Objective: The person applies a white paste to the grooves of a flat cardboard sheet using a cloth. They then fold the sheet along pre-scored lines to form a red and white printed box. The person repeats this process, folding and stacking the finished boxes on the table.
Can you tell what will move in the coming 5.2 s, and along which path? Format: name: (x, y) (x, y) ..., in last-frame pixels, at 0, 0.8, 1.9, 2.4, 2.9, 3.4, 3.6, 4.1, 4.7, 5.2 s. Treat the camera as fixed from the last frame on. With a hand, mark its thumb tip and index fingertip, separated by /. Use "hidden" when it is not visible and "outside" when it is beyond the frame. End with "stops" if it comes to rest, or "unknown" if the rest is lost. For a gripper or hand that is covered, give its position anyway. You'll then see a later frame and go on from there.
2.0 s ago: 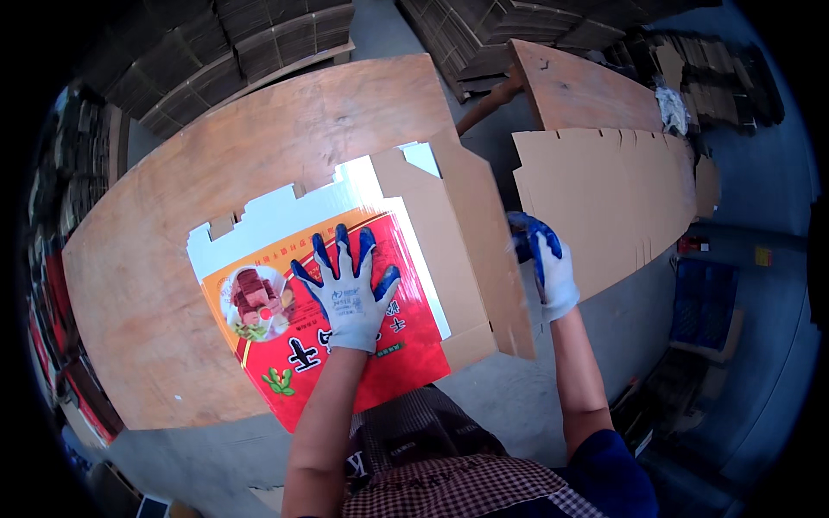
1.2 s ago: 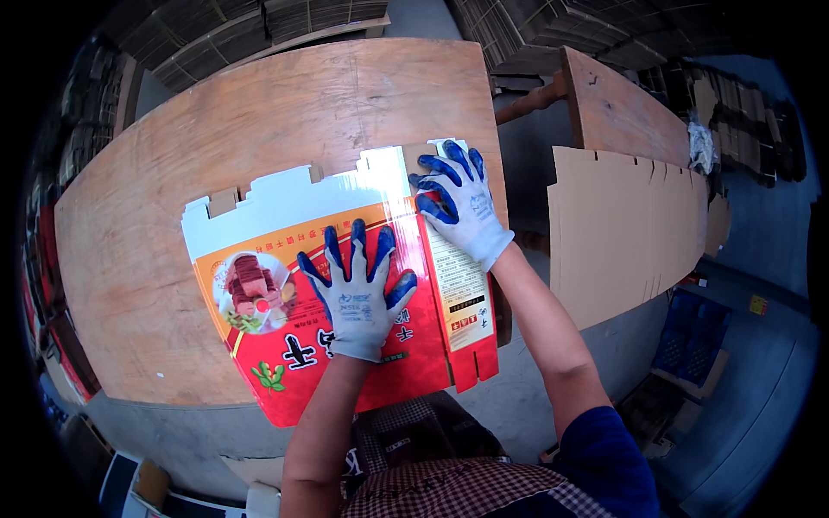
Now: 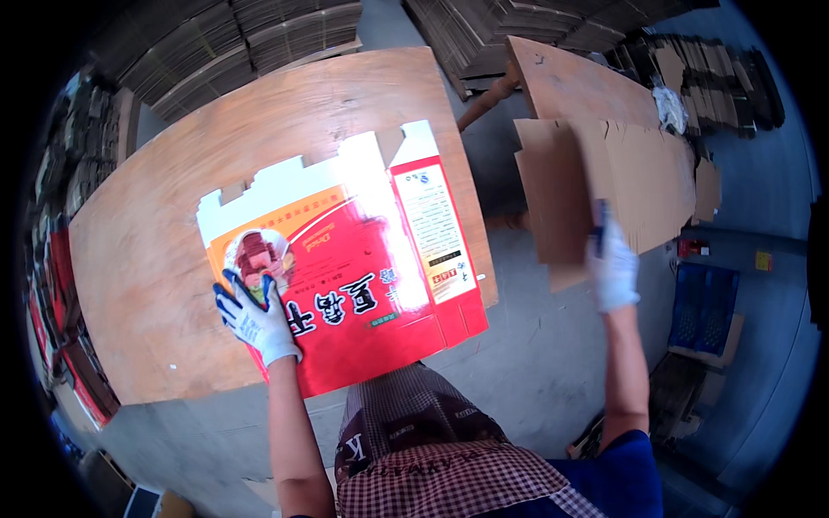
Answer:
red and white printed cardboard box blank: (576, 201) (354, 272) (340, 269) (340, 273) (353, 268) (353, 268) (353, 268) hidden hidden hidden
red and white printed cardboard box blank: (644, 188) (644, 188) (644, 188) (644, 188) (644, 188) (593, 206) (649, 219) (344, 276) (363, 264) (341, 261)
left hand: (268, 280)/(226, 270) (253, 298)/(229, 273) (384, 243)/(371, 213) (383, 245)/(370, 214) (367, 244)/(352, 211) (269, 275)/(225, 260) (278, 273)/(243, 256) (251, 298)/(231, 268) (389, 253)/(368, 219) (394, 253)/(372, 223)
right hand: (598, 239)/(609, 207) (428, 296)/(435, 262) (391, 195)/(386, 172) (379, 200)/(382, 169) (484, 271)/(509, 240) (615, 243)/(628, 207) (749, 306)/(761, 259) (453, 291)/(459, 258) (527, 214)/(519, 207) (413, 173)/(407, 153)

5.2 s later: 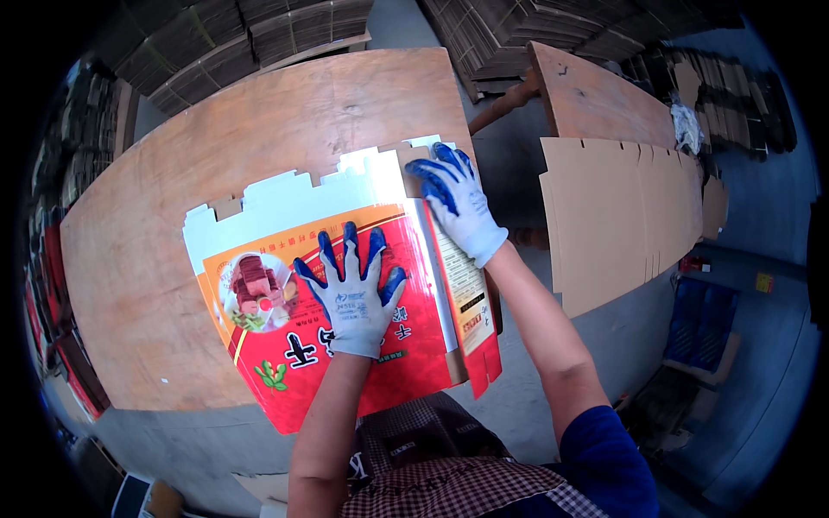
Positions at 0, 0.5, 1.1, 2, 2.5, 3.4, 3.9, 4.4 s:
red and white printed cardboard box blank: (622, 218) (622, 218) (622, 218) (402, 266) (388, 270) (347, 285) (345, 286) (353, 286)
left hand: (400, 277)/(377, 243) (400, 277)/(377, 244) (370, 283)/(352, 246) (239, 319)/(246, 290) (370, 268)/(351, 229) (406, 262)/(386, 224) (409, 260)/(387, 222) (395, 262)/(379, 220)
right hand: (424, 193)/(418, 169) (413, 192)/(413, 172) (520, 278)/(555, 246) (587, 313)/(589, 259) (477, 307)/(485, 272) (428, 192)/(421, 170) (411, 195)/(408, 173) (426, 307)/(428, 277)

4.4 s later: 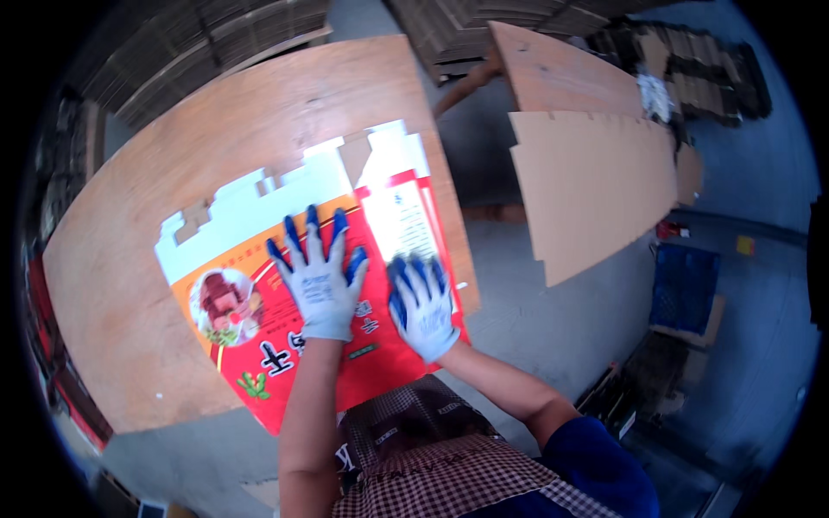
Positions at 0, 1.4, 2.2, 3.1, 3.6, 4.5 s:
red and white printed cardboard box blank: (596, 185) (330, 277) (324, 279) (317, 283) (304, 280) (304, 280)
red and white printed cardboard box blank: hidden (601, 186) (601, 186) (601, 186) (601, 186) (505, 243)
left hand: (358, 258)/(338, 218) (198, 324)/(192, 296) (367, 265)/(341, 226) (369, 267)/(343, 231) (348, 266)/(323, 226) (231, 315)/(219, 293)
right hand: (394, 299)/(391, 269) (436, 297)/(439, 258) (473, 217)/(464, 199) (373, 191)/(376, 165) (484, 266)/(516, 234) (717, 334)/(726, 270)

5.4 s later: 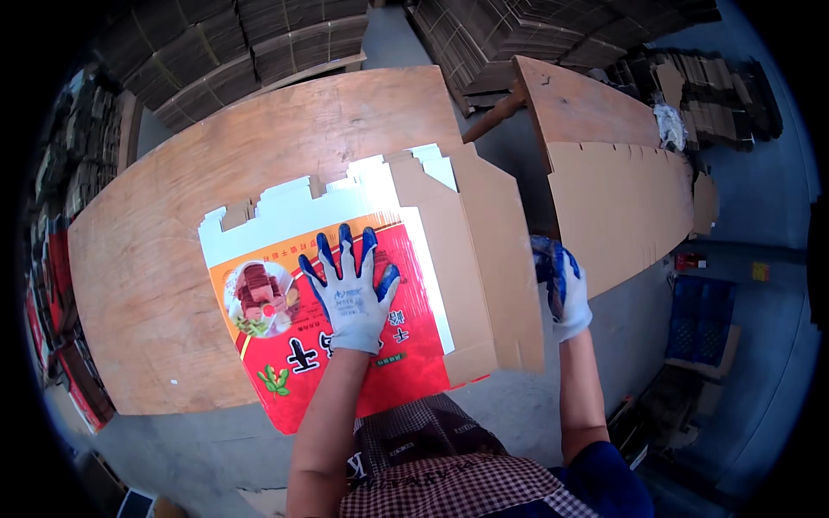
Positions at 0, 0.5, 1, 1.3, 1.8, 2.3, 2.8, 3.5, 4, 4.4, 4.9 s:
red and white printed cardboard box blank: (369, 287) (349, 293) (349, 296) (349, 289) (340, 285) (340, 285) hidden hidden hidden hidden hidden
red and white printed cardboard box blank: (619, 210) (619, 210) (619, 210) (619, 210) (631, 221) (543, 259) (367, 303) (357, 288) (356, 290) (362, 286) (372, 292)
right hand: (543, 252)/(534, 240) (421, 206)/(418, 189) (416, 222)/(419, 194) (443, 338)/(449, 310) (577, 262)/(590, 238) (723, 341)/(725, 295) (461, 329)/(468, 298) (461, 216)/(458, 188) (418, 210)/(415, 190) (434, 317)/(439, 287) (550, 270)/(582, 234)

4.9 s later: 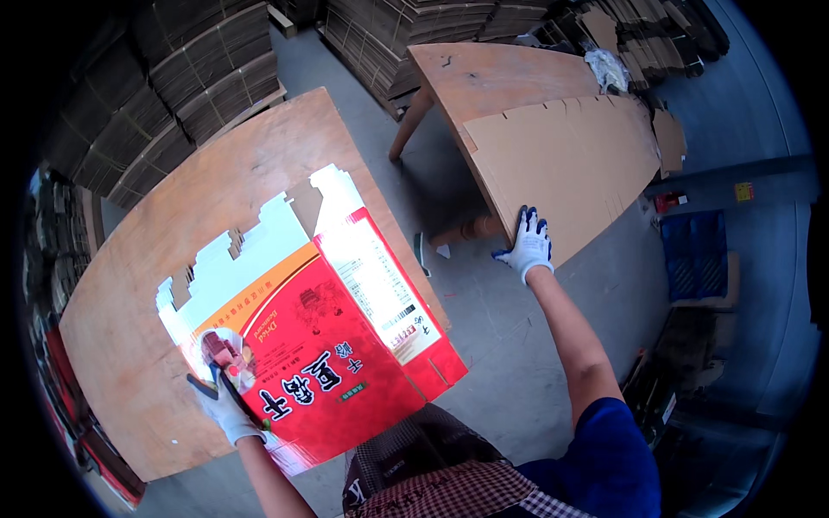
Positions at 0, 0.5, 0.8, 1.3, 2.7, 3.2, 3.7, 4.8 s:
red and white printed cardboard box blank: (565, 168) (561, 202) (373, 282) (298, 343) (293, 329) (313, 323) (313, 323) hidden
red and white printed cardboard box blank: hidden hidden hidden (561, 177) (561, 177) (561, 177) (565, 175) (317, 336)
left hand: (214, 365)/(184, 370) (225, 352)/(193, 350) (227, 361)/(217, 342) (284, 334)/(256, 303) (336, 313)/(303, 278) (327, 311)/(293, 276) (323, 313)/(293, 283) (323, 321)/(296, 287)
right hand: (502, 253)/(527, 207) (629, 268)/(645, 212) (628, 392)/(659, 316) (409, 363)/(413, 324) (331, 245)/(327, 214) (466, 303)/(489, 261) (553, 259)/(548, 222) (427, 367)/(427, 332)

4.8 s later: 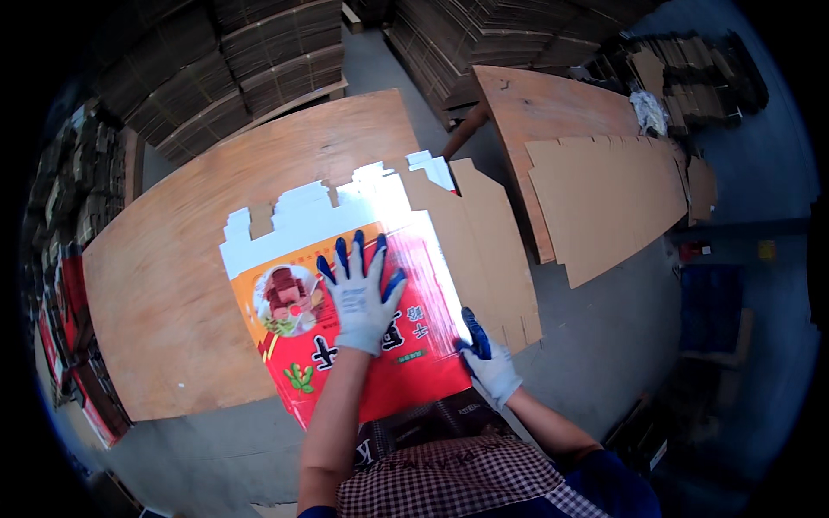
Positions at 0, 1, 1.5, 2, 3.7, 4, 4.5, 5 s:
red and white printed cardboard box blank: (378, 295) (363, 273) (371, 264) (304, 227) stops
red and white printed cardboard box blank: (606, 201) (606, 201) (606, 201) (610, 198) (385, 311) (384, 309) (375, 300) (367, 301)
left hand: (387, 282)/(370, 246) (413, 281)/(393, 252) (409, 285)/(388, 248) (404, 280)/(385, 241) (273, 326)/(248, 297) (412, 276)/(394, 238) (419, 278)/(402, 246) (415, 275)/(401, 245)
right hand: (469, 342)/(474, 310) (425, 220)/(417, 201) (430, 258)/(432, 230) (541, 254)/(577, 227) (449, 342)/(466, 301) (495, 293)/(509, 264) (459, 215)/(456, 189) (418, 218)/(414, 197)

